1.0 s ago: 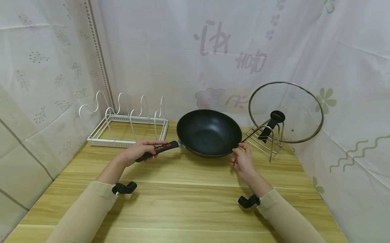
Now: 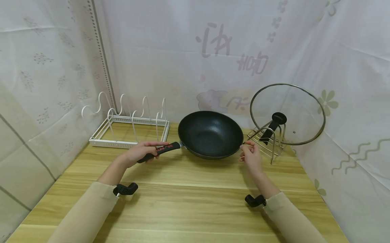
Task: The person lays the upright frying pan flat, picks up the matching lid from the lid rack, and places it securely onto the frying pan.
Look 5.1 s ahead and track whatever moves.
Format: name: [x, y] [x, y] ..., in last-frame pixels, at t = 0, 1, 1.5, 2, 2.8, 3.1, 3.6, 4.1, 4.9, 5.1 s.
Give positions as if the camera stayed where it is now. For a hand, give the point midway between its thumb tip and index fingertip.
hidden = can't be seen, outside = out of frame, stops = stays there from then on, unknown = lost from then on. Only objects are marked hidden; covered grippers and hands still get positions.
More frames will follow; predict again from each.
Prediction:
glass lid with black handle: [288, 114] [288, 114] [288, 114] [288, 114] [288, 114] [288, 114] [288, 114] [293, 113] [302, 106] [305, 104]
right hand: [239, 144] [281, 121] [279, 126] [270, 124] [264, 123] [264, 122] [265, 121] [269, 121] [278, 117] [279, 116]

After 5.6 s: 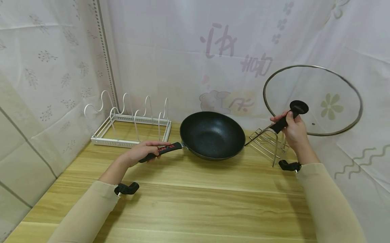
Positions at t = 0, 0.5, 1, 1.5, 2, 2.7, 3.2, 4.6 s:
glass lid with black handle: [313, 101] [309, 96] [305, 94] [297, 96] [287, 98] [275, 102] [266, 106] [249, 115]
right hand: [284, 114] [281, 112] [279, 108] [278, 105] [273, 105] [266, 107] [259, 110] [244, 116]

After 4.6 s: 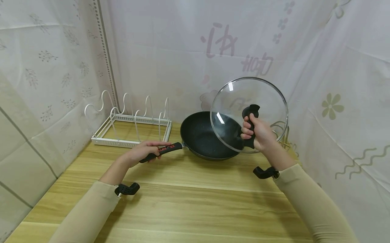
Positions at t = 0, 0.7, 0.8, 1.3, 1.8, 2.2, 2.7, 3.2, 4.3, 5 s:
glass lid with black handle: [249, 115] [244, 118] [244, 118] [240, 119] [236, 121] [232, 122] [227, 123] [223, 125] [216, 129] [216, 132]
right hand: [245, 116] [239, 118] [238, 118] [236, 118] [232, 118] [228, 119] [223, 120] [219, 121] [214, 120] [212, 120]

